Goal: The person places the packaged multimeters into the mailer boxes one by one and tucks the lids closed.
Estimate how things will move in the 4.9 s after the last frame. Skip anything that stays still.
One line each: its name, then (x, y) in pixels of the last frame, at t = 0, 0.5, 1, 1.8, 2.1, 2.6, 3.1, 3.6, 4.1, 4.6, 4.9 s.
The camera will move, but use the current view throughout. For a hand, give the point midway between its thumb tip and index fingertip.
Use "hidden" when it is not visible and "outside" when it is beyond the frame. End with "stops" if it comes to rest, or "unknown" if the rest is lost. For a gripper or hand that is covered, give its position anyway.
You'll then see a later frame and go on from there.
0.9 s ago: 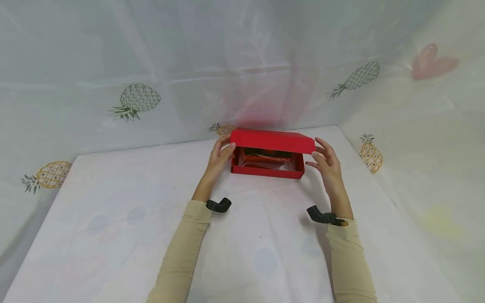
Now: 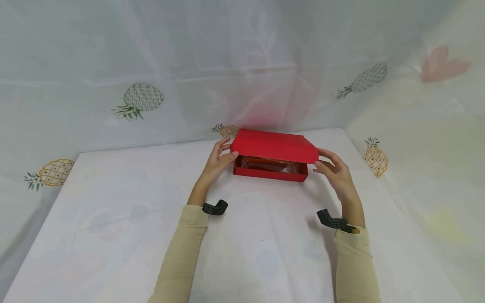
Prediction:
left hand: (233, 146) (236, 150) (237, 155) (236, 160) (236, 162) (236, 165) (237, 166) stops
right hand: (320, 156) (319, 162) (317, 166) (316, 171) (315, 173) (313, 177) stops

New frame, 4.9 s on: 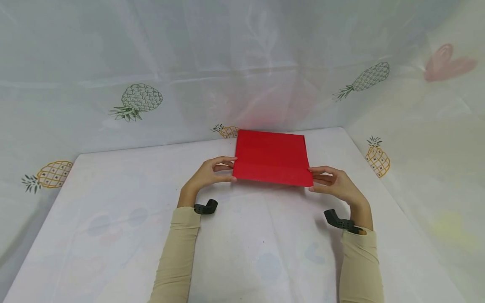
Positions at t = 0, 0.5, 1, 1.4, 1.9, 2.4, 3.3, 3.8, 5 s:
right hand: (314, 181) (313, 181) (310, 174) (307, 177) (308, 177) (308, 178) (306, 177) stops

